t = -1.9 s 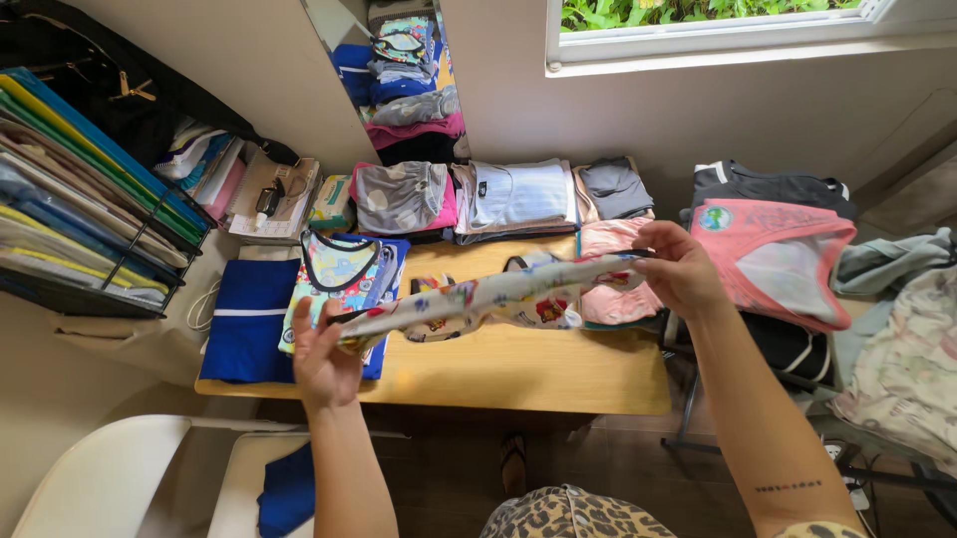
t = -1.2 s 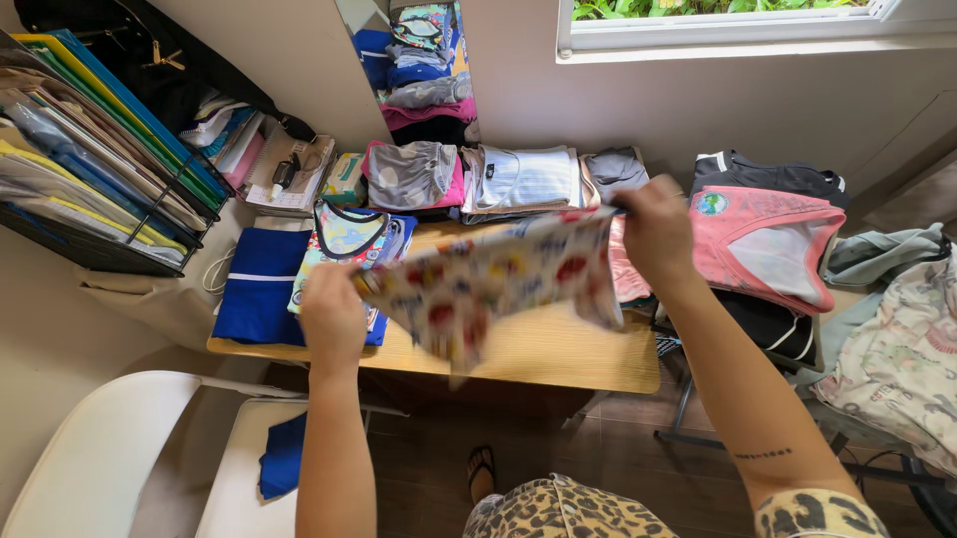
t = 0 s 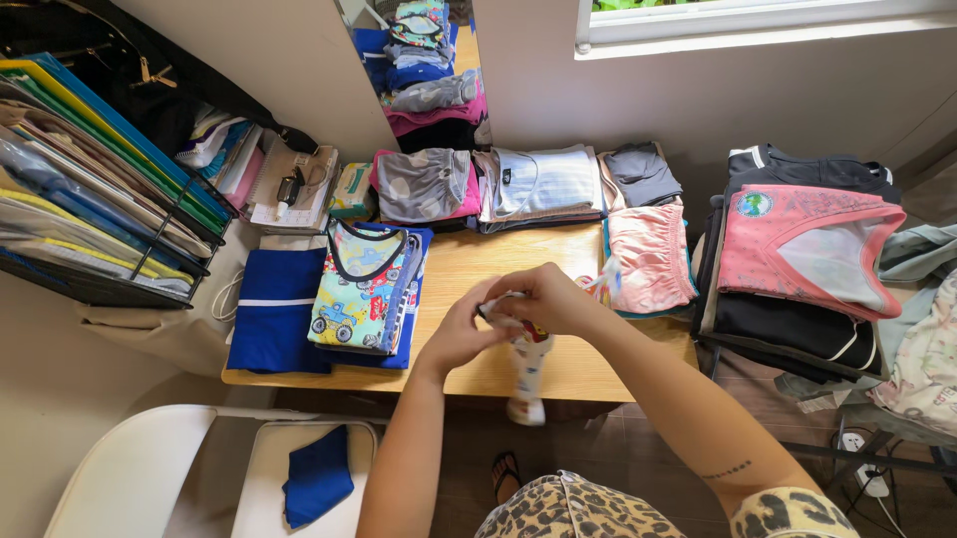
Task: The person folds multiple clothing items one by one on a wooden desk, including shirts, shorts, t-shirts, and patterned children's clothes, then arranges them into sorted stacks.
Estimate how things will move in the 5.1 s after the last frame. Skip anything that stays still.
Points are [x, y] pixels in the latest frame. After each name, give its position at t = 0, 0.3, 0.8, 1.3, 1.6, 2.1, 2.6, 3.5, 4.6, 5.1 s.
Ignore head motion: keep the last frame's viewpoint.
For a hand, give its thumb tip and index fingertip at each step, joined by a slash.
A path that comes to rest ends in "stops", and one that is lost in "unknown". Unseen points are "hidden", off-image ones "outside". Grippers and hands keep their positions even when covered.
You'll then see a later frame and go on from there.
white Paw Patrol tank top: [528, 347] [518, 336] [509, 277] [522, 274] [519, 289] [498, 263] [514, 313] [517, 334] [507, 341] [504, 323]
left hand: [510, 330]/[503, 288] [447, 275]/[454, 282] [407, 268]/[413, 260] [398, 305]/[414, 277] [409, 276]/[427, 258] [409, 297]/[430, 274] [432, 357]/[447, 344] [474, 310]/[481, 286] [451, 321]/[434, 296] [445, 318]/[425, 295]
right hand: [507, 309]/[493, 301] [556, 328]/[545, 309] [601, 247]/[591, 231] [653, 234]/[634, 220] [630, 207]/[618, 197] [618, 260]/[600, 233] [602, 343]/[588, 316] [580, 294]/[580, 290] [563, 280]/[565, 277] [572, 251]/[576, 239]

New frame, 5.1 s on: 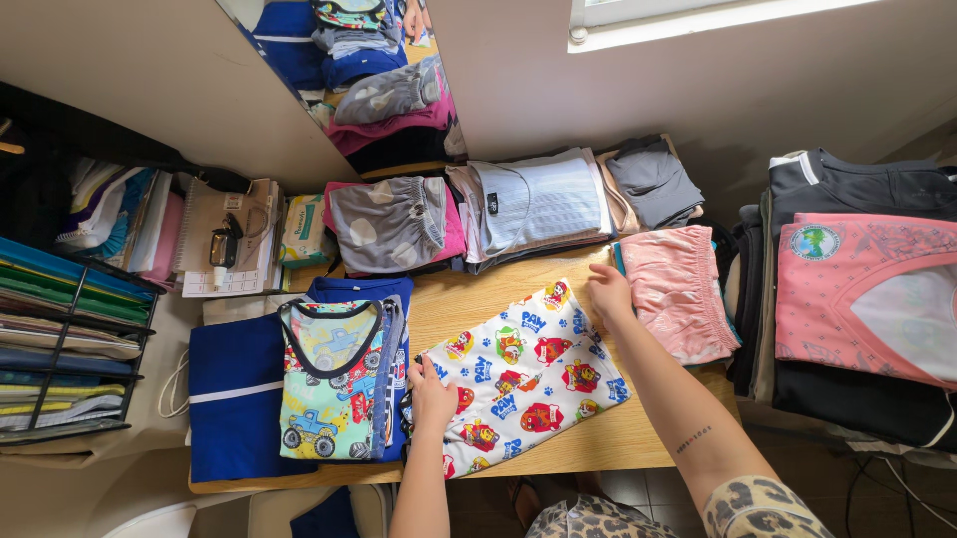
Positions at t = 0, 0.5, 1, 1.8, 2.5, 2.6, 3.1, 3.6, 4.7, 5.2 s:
white Paw Patrol tank top: [520, 381] [522, 390] [524, 390] [530, 388] [580, 411] [611, 417] [636, 418] [626, 414] [626, 409] [613, 407]
left hand: [450, 384]/[422, 356] [429, 372]/[428, 355] [424, 384]/[426, 373] [459, 419]/[462, 409] [502, 418]/[506, 403] [509, 410]/[518, 394] [527, 369]/[523, 360] [480, 338]/[482, 338] [523, 394]/[516, 385] [461, 387]/[464, 372]
right hand: [588, 283]/[591, 265] [548, 305]/[552, 296] [607, 306]/[607, 305] [604, 310]/[603, 307] [674, 392]/[681, 386] [715, 404]/[730, 395] [607, 424]/[600, 389] [581, 412]/[582, 376] [555, 420]/[585, 368] [552, 416]/[585, 366]

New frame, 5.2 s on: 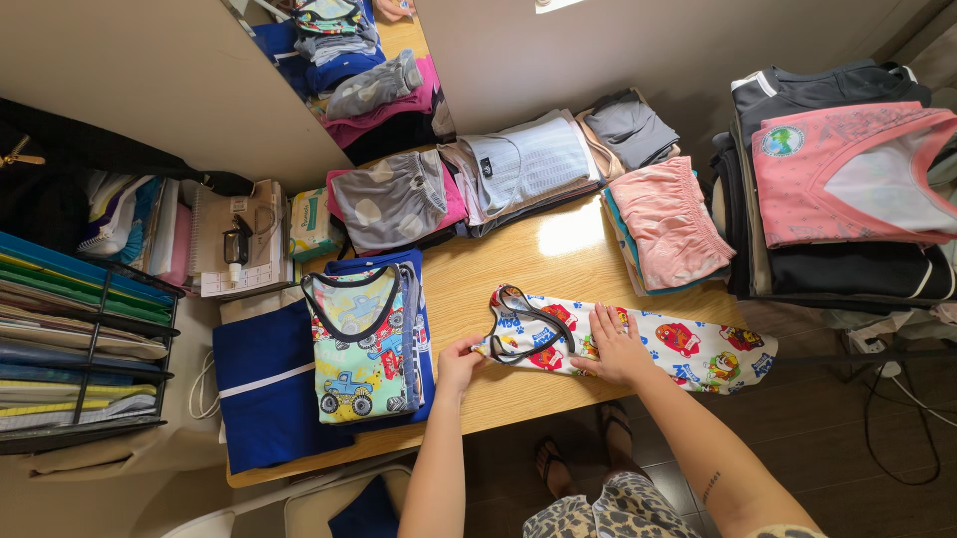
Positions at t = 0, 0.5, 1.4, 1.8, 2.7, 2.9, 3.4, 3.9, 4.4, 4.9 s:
white Paw Patrol tank top: [628, 344] [630, 341] [622, 335] [579, 333] [480, 359] [432, 360] [378, 359] [373, 356] [339, 332] [339, 332]
left hand: [482, 351]/[482, 337] [487, 343]/[480, 329] [628, 322]/[653, 315] [539, 322]/[548, 311] [458, 354]/[485, 332] [380, 386]/[405, 342] [364, 420]/[346, 416] [412, 383]/[344, 376] [527, 308]/[489, 278] [885, 291]/[897, 260]
right hand: [573, 362]/[596, 312] [649, 351]/[664, 317] [682, 359]/[679, 317] [635, 346]/[652, 323] [503, 305]/[522, 257] [455, 293]/[467, 277] [332, 316]/[325, 282] [353, 361]/[332, 331] [493, 275]/[479, 248] [893, 237]/[889, 223]

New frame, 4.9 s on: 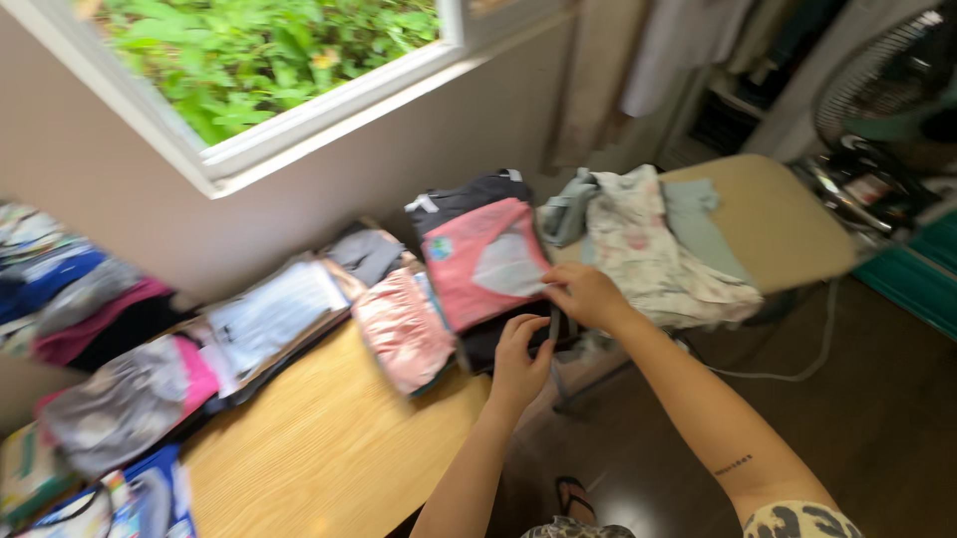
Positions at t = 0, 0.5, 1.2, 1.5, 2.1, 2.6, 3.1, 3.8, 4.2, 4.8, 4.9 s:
cream dinosaur print tank top: [646, 254] [644, 248] [652, 249] [662, 250] [659, 337] [570, 404] [467, 499] [453, 531] outside outside outside
left hand: [548, 342]/[543, 317] [603, 338]/[611, 327] [613, 331]/[613, 327] [636, 295]/[628, 293] [592, 282]/[599, 290] [451, 358]/[472, 352] [369, 469]/[396, 450] [394, 509]/[386, 496] [462, 514]/[488, 487] outside/[505, 531] outside
right hand: [548, 295]/[545, 285] [659, 334]/[647, 320] [644, 348]/[642, 326] [654, 304]/[657, 294] [650, 332]/[654, 312] [595, 348]/[580, 328] [496, 415]/[489, 398] [500, 424]/[482, 430] [570, 402]/[563, 372] [600, 422]/[588, 427] [611, 416]/[598, 419]

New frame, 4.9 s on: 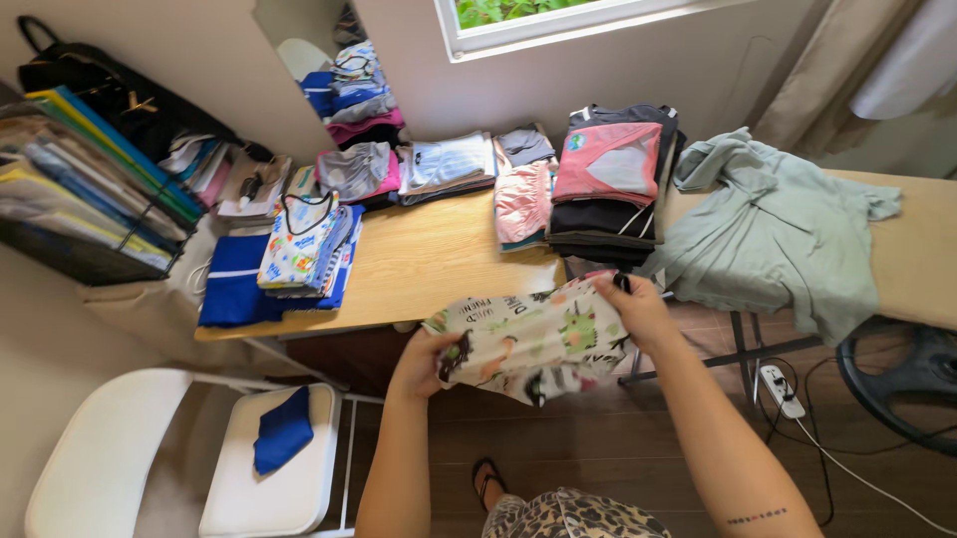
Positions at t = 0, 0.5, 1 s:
cream dinosaur print tank top: [531, 341] [500, 359] [429, 394]
left hand: [455, 333]/[464, 310] [412, 345]/[442, 337] [404, 365]/[419, 359]
right hand: [598, 280]/[590, 283] [525, 319]/[527, 296] [474, 344]/[454, 338]

